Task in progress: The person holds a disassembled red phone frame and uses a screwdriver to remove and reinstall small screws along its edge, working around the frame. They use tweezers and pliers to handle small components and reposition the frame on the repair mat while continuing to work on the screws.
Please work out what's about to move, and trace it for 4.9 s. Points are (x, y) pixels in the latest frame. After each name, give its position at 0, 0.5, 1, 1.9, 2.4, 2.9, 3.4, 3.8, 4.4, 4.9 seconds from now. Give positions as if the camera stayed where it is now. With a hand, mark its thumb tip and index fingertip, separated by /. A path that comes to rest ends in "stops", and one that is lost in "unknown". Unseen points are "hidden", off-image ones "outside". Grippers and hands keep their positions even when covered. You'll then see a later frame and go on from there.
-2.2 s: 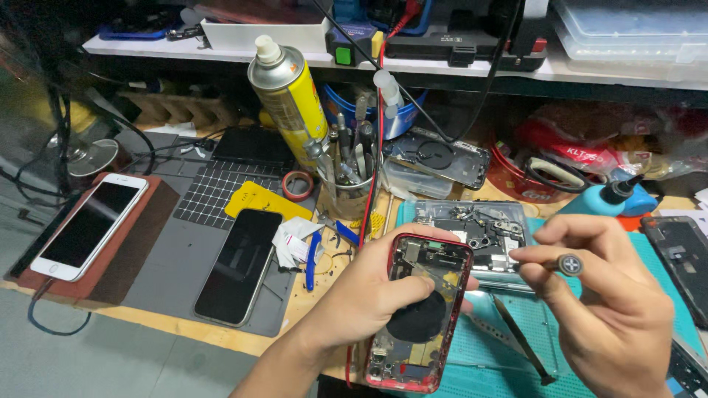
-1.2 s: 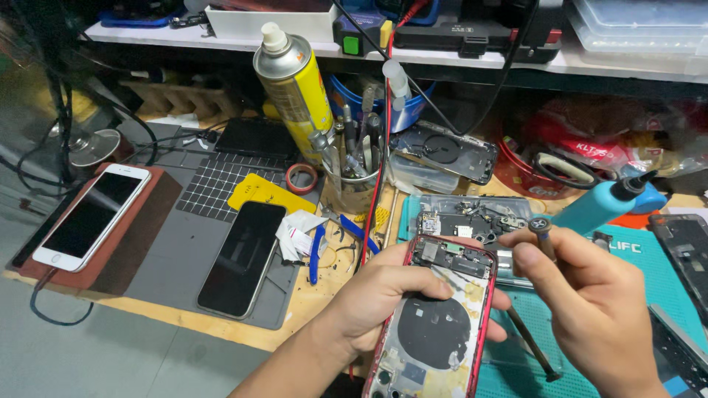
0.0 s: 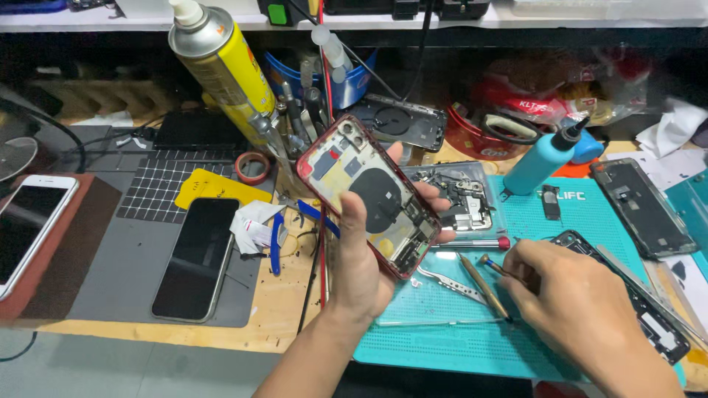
red phone frame: (371, 197) (387, 192) (389, 179) (362, 181) (354, 185) (391, 182) (424, 192) (428, 192) (428, 193) (430, 197)
gold screwdriver with blue ring: (503, 272) (501, 286) stops
bronze screwdriver with black tip: (485, 287) (485, 287) (519, 246) (491, 225) (446, 245) (508, 245) (484, 243) (467, 229) (472, 221) (467, 216)
left hand: (342, 195)/(395, 146) (322, 164)/(429, 167) (421, 236)/(436, 197) (389, 222)/(409, 202) (381, 225)/(402, 206) (408, 223)/(436, 206) (429, 239)/(452, 219) (430, 239)/(449, 225) (430, 235)/(453, 216) (425, 225)/(459, 222)
right hand: (507, 288)/(517, 278) (509, 302)/(477, 291) (523, 257)/(515, 246) (506, 229)/(513, 209) (455, 252)/(454, 232) (514, 255)/(544, 204) (494, 266)/(520, 194) (485, 253)/(504, 179) (478, 242)/(496, 172) (470, 240)/(475, 173)

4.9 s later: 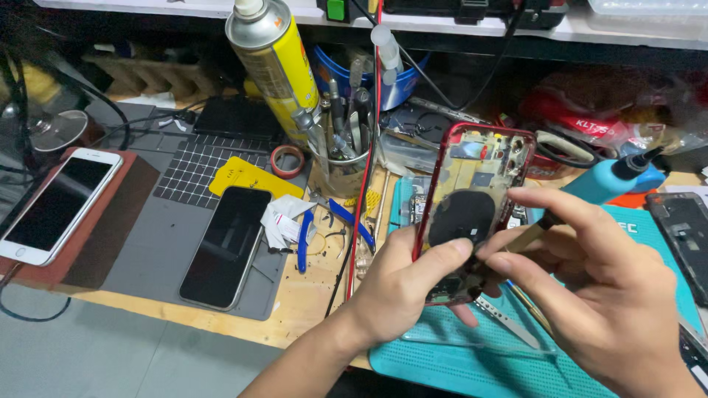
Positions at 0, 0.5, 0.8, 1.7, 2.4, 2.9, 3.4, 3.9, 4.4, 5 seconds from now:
red phone frame: (469, 212) (467, 212) (463, 207) (458, 199) (463, 199) (458, 199) (456, 197) (449, 195) (437, 194) (437, 193)
bronze screwdriver with black tip: (518, 242) (494, 232) (488, 224) (496, 212) (500, 213) (495, 212) (493, 219) (524, 219) (510, 245) (523, 245)
left hand: (461, 241)/(496, 241) (418, 201)/(485, 243) (411, 195)/(478, 233) (450, 222)/(485, 225) (455, 227)/(491, 233) (451, 229)/(484, 229) (448, 230)/(472, 235) (447, 222)/(474, 225) (436, 221)/(470, 230) (435, 220)/(469, 227)
right hand: (507, 261)/(521, 192) (473, 250)/(480, 197) (472, 240)/(476, 188) (481, 232)/(486, 163) (482, 238)/(489, 165) (469, 248)/(475, 159) (480, 257)/(486, 165) (505, 247)/(544, 135) (490, 264)/(494, 235) (503, 264)/(508, 235)

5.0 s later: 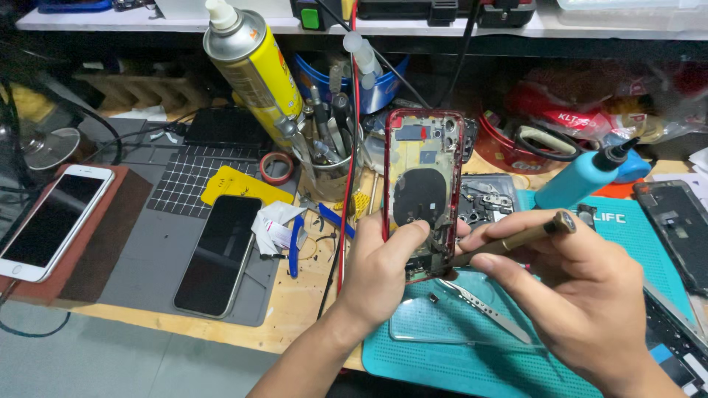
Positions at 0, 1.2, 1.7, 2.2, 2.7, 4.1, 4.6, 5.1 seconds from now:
red phone frame: (423, 193) (420, 194) (382, 183) (437, 190) (462, 197) (460, 209) (442, 197) (443, 198)
bronze screwdriver with black tip: (509, 241) (522, 250) (465, 243) (535, 262) (511, 256) (478, 218) (466, 211) (463, 208)
left hand: (422, 220)/(455, 225) (422, 223)/(455, 223) (387, 211)/(412, 201) (437, 224)/(477, 220) (453, 233)/(477, 234) (446, 231)/(477, 233) (426, 220)/(454, 218) (431, 217)/(458, 219)
right hand: (490, 261)/(494, 231) (497, 268)/(498, 238) (453, 259)/(456, 257) (518, 276)/(540, 221) (503, 272)/(535, 194) (460, 240)/(463, 180) (453, 238)/(459, 165) (442, 241)/(448, 162)

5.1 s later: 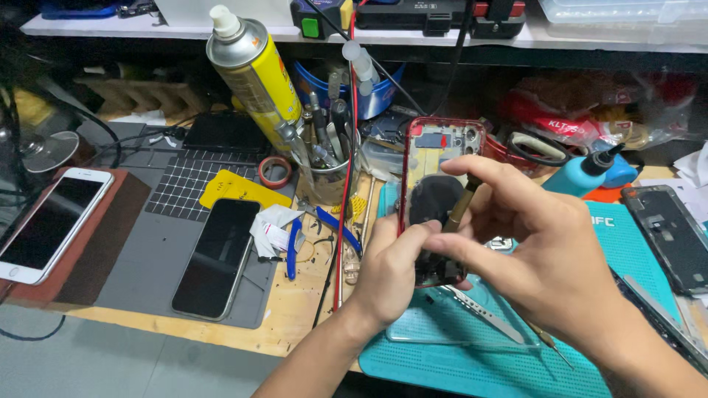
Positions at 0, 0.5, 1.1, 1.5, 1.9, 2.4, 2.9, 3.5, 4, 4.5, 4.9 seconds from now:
red phone frame: (439, 201) (434, 199) (434, 202) (433, 198) (436, 197) (428, 195) (431, 195) (428, 194) (422, 191) stops
bronze screwdriver with black tip: (458, 211) (456, 210) (460, 211) (463, 214) (456, 214) (459, 218) (467, 219) (470, 221) (478, 232) (483, 236) (531, 206)
left hand: (427, 220)/(453, 222) (428, 219)/(454, 224) (430, 222)/(457, 229) (420, 215)/(434, 216) (434, 209)/(451, 227) (424, 215)/(447, 230) (423, 218)/(438, 227) (421, 217)/(434, 225) (411, 212)/(421, 213) (413, 215)/(424, 217) (415, 217)/(446, 215)
right hand: (438, 243)/(444, 166) (441, 239)/(445, 166) (447, 239)/(444, 164) (438, 241)/(456, 159) (430, 249)/(447, 154) (441, 254)/(451, 158) (446, 256)/(467, 153) (449, 257)/(476, 157) (452, 267)/(495, 170) (460, 269)/(503, 177) (511, 228)/(567, 133)

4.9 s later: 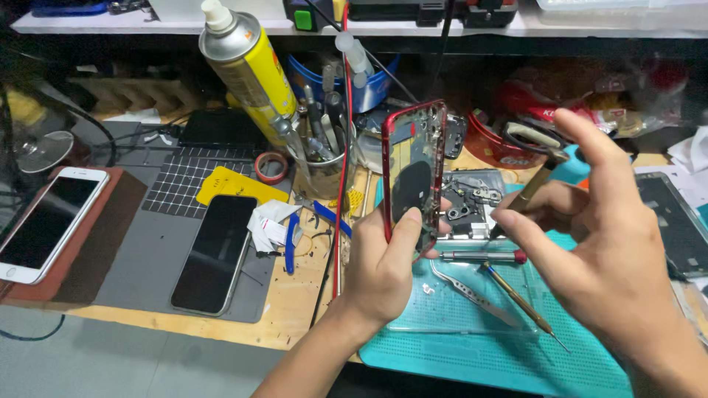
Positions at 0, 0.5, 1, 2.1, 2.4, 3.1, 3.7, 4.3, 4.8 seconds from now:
red phone frame: (415, 181) (413, 184) (384, 182) (367, 168) (363, 169) (364, 184) (361, 180) (348, 183) (391, 178)
bronze screwdriver with black tip: (527, 195) (511, 266) hidden hidden hidden hidden hidden (495, 254) (495, 254)
curved silver tweezers: (473, 295) (473, 295) (455, 288) (452, 246) (433, 250) (421, 256) (422, 258) (461, 278) (473, 283)
left hand: (412, 209)/(443, 206) (414, 211)/(444, 205) (389, 206)/(421, 202) (381, 191)/(421, 167) (379, 197)/(413, 165) (386, 218)/(419, 178) (375, 204)/(413, 180) (362, 206)/(392, 185) (399, 199)/(435, 186)
right hand: (507, 217)/(561, 121) (522, 288)/(527, 271) (458, 296)/(460, 273) (455, 261)/(460, 225) (445, 271)/(447, 246) (440, 273)/(441, 256) (440, 268)/(443, 257) (468, 295)/(471, 275) (465, 292)/(487, 284)

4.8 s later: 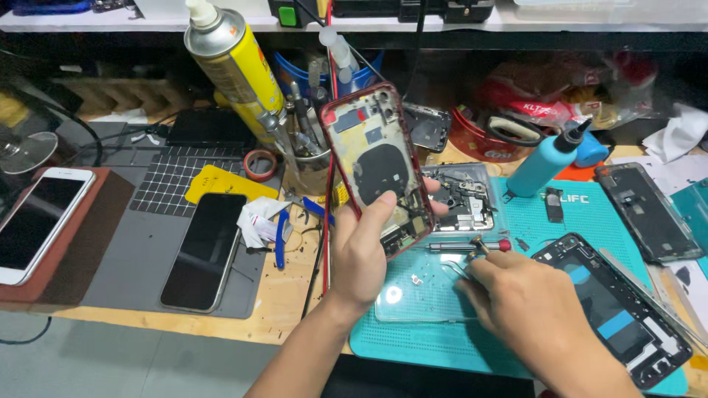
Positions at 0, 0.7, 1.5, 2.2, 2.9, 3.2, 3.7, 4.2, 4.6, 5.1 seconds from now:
red phone frame: (378, 171) (411, 179) (421, 193) (422, 198) (422, 200) (428, 200) (440, 205) (404, 199) (357, 177) (405, 185)
curved silver tweezers: (458, 270) hidden hidden hidden hidden hidden hidden hidden (472, 283) (472, 283)
left hand: (387, 192)/(422, 179) (397, 190)/(454, 202) (390, 199)/(437, 211) (388, 201)/(434, 209) (384, 191)/(437, 181) (389, 195)/(442, 191) (398, 208)/(450, 222) (374, 196)/(441, 219) (329, 187)/(390, 183) (384, 199)/(435, 196)
right hand: (455, 284)/(476, 276) (445, 274)/(428, 230) (429, 293)/(424, 253) (433, 282)/(425, 259) (438, 289)/(425, 258) (439, 295)/(429, 265) (435, 301)/(438, 272) (453, 271)/(451, 236) (486, 266)/(488, 257) (483, 259)/(486, 251)

